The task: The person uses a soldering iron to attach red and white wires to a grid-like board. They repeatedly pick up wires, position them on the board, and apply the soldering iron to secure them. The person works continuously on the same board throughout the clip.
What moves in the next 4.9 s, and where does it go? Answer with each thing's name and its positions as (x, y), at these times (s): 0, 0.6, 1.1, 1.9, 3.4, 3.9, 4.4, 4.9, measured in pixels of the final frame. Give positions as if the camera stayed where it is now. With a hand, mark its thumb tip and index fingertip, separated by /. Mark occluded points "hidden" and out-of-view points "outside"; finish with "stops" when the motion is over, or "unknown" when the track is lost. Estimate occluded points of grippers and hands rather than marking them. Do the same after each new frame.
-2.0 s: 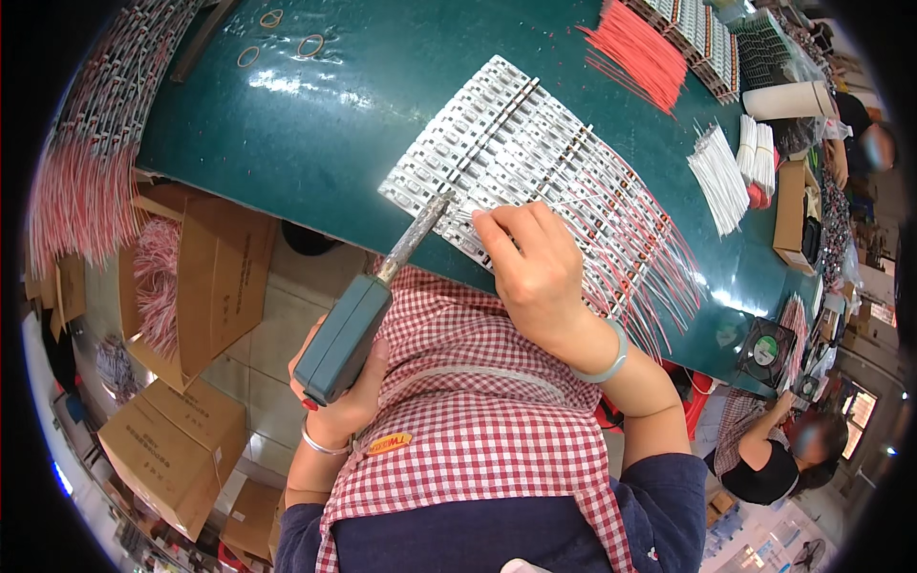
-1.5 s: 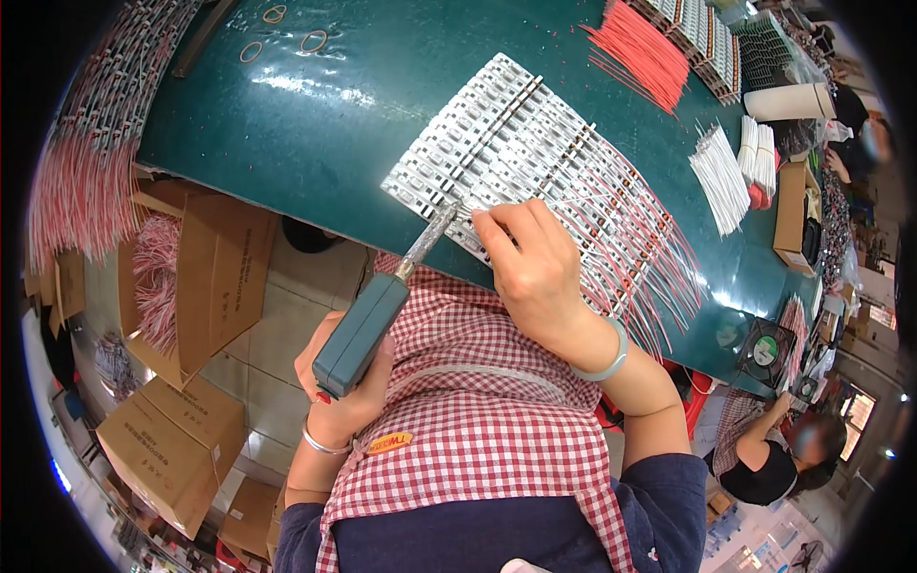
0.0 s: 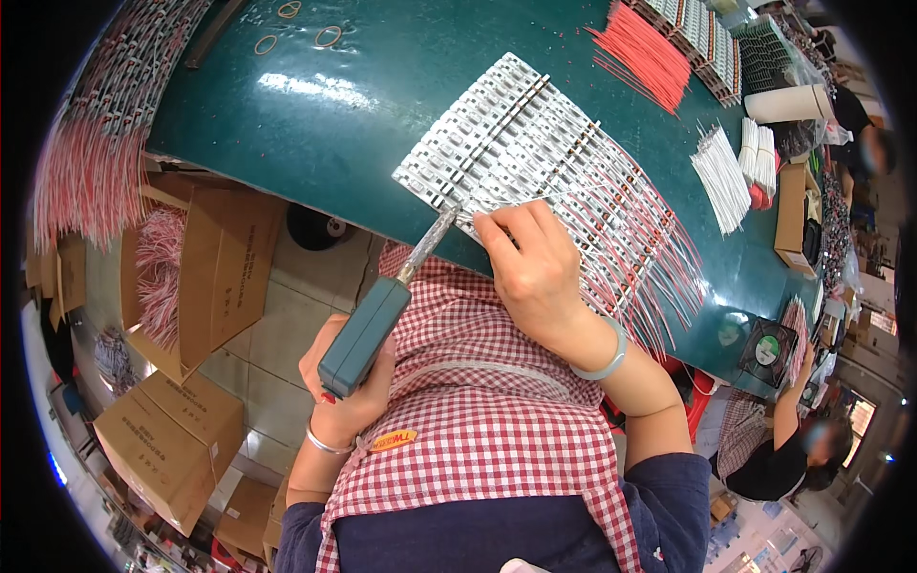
dark green soldering gun: (368, 331) (349, 333) (340, 331) (328, 311) (326, 289) (326, 277) (303, 280) (309, 205)
thin white wires: (470, 215) (481, 218) (510, 202) (586, 120) hidden hidden hidden hidden
small bunch of red wires: hidden hidden hidden hidden hidden (627, 43) (615, 41) (602, 40)
left hand: (385, 345)/(376, 331) (381, 346)/(367, 324) (377, 342)/(359, 318) (363, 322)/(347, 297) (361, 306)/(340, 277) (361, 290)/(343, 262) (346, 290)/(319, 260) (379, 247)/(340, 190)
right hand: (496, 247)/(487, 216) (513, 245)/(501, 217) (545, 210)/(531, 197) (610, 131)/(598, 113) (621, 66)/(620, 60) (634, 53)/(633, 46) (609, 79)/(602, 79) (613, 87)/(603, 83)

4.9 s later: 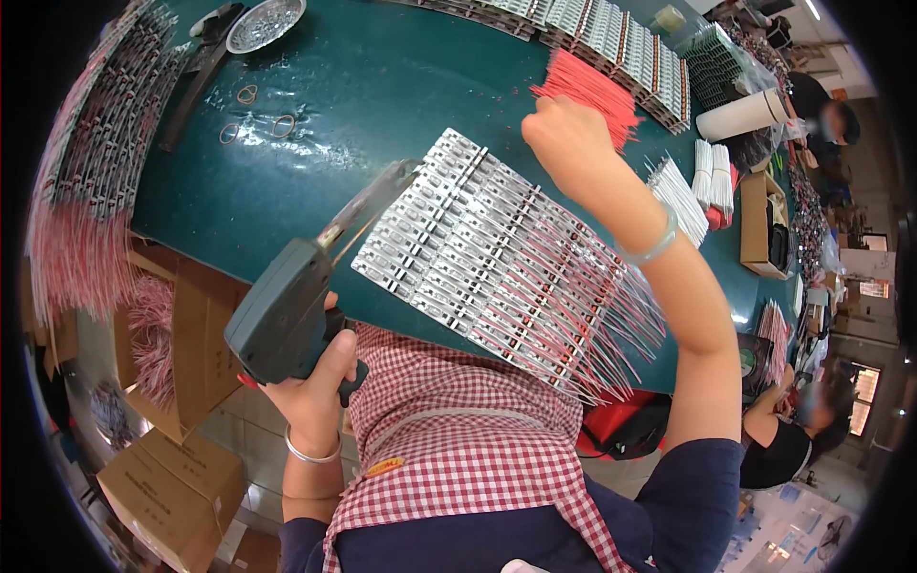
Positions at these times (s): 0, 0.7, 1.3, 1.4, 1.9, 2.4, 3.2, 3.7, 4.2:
dark green soldering gun: (284, 304) (388, 246) (416, 241) (417, 242) (400, 249) (396, 256) (408, 258) (379, 269) (389, 270)
small bunch of red wires: (542, 95) (499, 176) (499, 178) (499, 178) (499, 177) (501, 182) (494, 189) (492, 189) (488, 197)
left hand: (346, 336)/(308, 287) (415, 278)/(397, 245) (434, 269)/(420, 252) (434, 271)/(418, 252) (429, 273)/(418, 256) (424, 281)/(413, 264) (421, 284)/(409, 266) (410, 290)/(396, 274) (413, 295)/(398, 276)
right hand: (555, 142)/(546, 139) (518, 199)/(513, 179) (519, 202)/(515, 179) (518, 202)/(514, 179) (519, 204)/(515, 179) (521, 204)/(517, 180) (511, 211)/(510, 188) (512, 210)/(511, 190) (507, 217)/(505, 197)

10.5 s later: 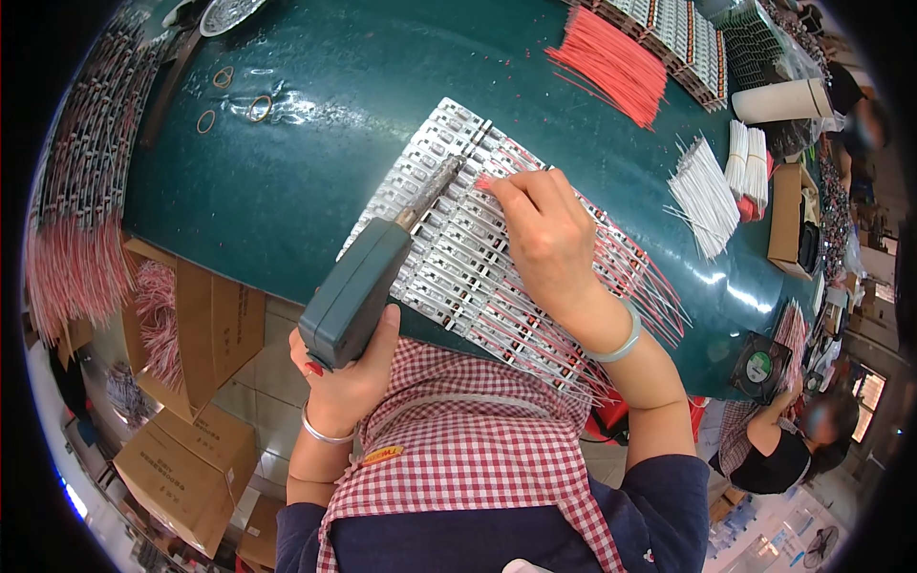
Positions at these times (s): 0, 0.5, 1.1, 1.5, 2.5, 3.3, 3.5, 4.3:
dark green soldering gun: (357, 289) (356, 295) (374, 295) (355, 300) (359, 309) (356, 311) (353, 313) (362, 320)
small bunch of red wires: (484, 183) (480, 196) (478, 195) (480, 193) (474, 206) (472, 205) (471, 205) (464, 220)
left hand: (391, 313)/(374, 298) (387, 317)/(372, 304) (395, 318)/(380, 299) (387, 321)/(374, 307) (386, 330)/(372, 318) (384, 331)/(372, 317) (381, 334)/(367, 317) (381, 339)/(369, 322)
right hand: (503, 202)/(501, 185) (504, 215)/(498, 198) (498, 212)/(494, 196) (495, 212)/(493, 194) (492, 226)/(488, 209) (488, 222)/(486, 205) (489, 222)/(486, 205) (484, 237)/(480, 218)

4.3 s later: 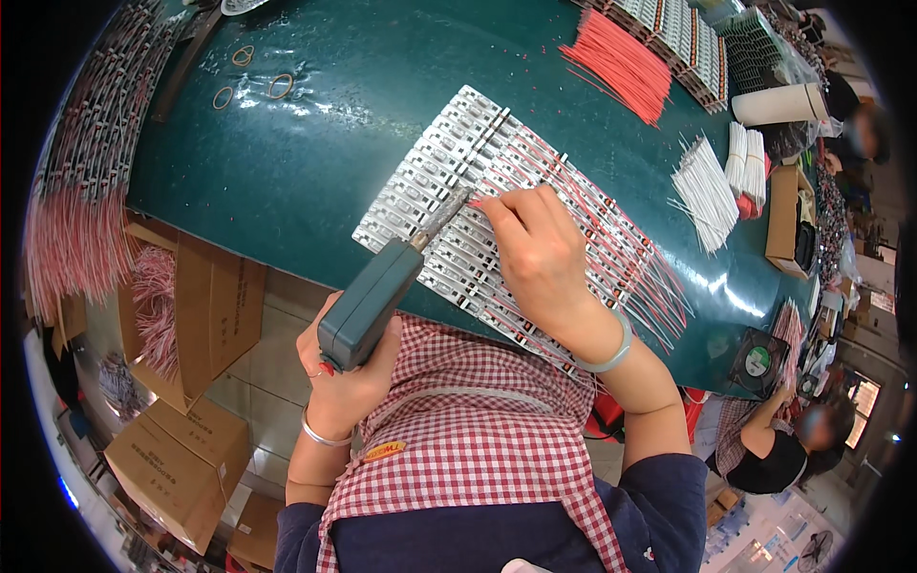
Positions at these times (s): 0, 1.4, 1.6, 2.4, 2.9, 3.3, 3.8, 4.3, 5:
dark green soldering gun: (374, 299) (365, 311) (365, 310) (340, 324) (358, 323) (354, 326) (342, 331) (349, 338) (358, 335)
small bunch of red wires: (479, 203) (473, 210) (472, 210) (472, 217) (468, 221) (467, 221) (469, 220) (464, 228) (465, 226)
left hand: (392, 320)/(381, 301) (384, 331)/(373, 313) (386, 331)/(375, 313) (371, 340)/(360, 325) (379, 342)/(368, 324) (382, 343)/(369, 326) (373, 348)/(360, 332) (376, 353)/(363, 338) (376, 354)/(366, 339)
right hand: (497, 221)/(495, 202) (494, 232)/(485, 209) (494, 233)/(485, 210) (495, 243)/(485, 217) (489, 244)/(479, 220) (488, 245)/(481, 221) (489, 242)/(481, 221) (486, 248)/(478, 231) (485, 252)/(477, 232)

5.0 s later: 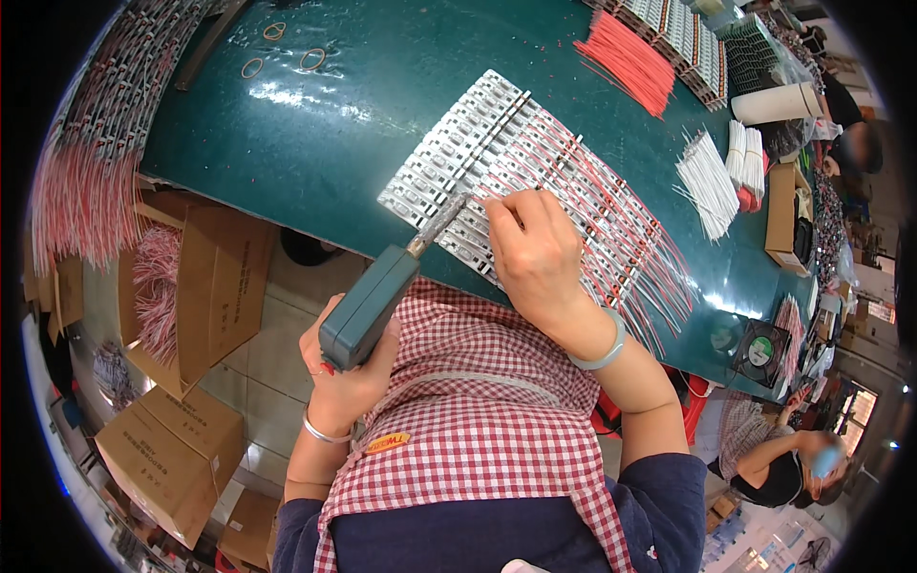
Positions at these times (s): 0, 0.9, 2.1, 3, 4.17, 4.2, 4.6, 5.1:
dark green soldering gun: (372, 302) (339, 309) (366, 312) (343, 308) (312, 297) (314, 293) (319, 282) (315, 298)
left hand: (390, 323)/(381, 306) (371, 325)/(356, 307) (385, 330)/(375, 316) (376, 326)/(362, 306) (347, 312)/(331, 288) (347, 310)/(330, 285) (353, 299)/(330, 270) (350, 314)/(330, 288)
right hand: (502, 226)/(495, 205) (636, 253)/(634, 230) (488, 221)/(489, 219) (554, 175)/(553, 170) (672, 130)/(677, 124) (680, 146)/(685, 140) (604, 87)/(615, 78) (609, 75)/(609, 62)

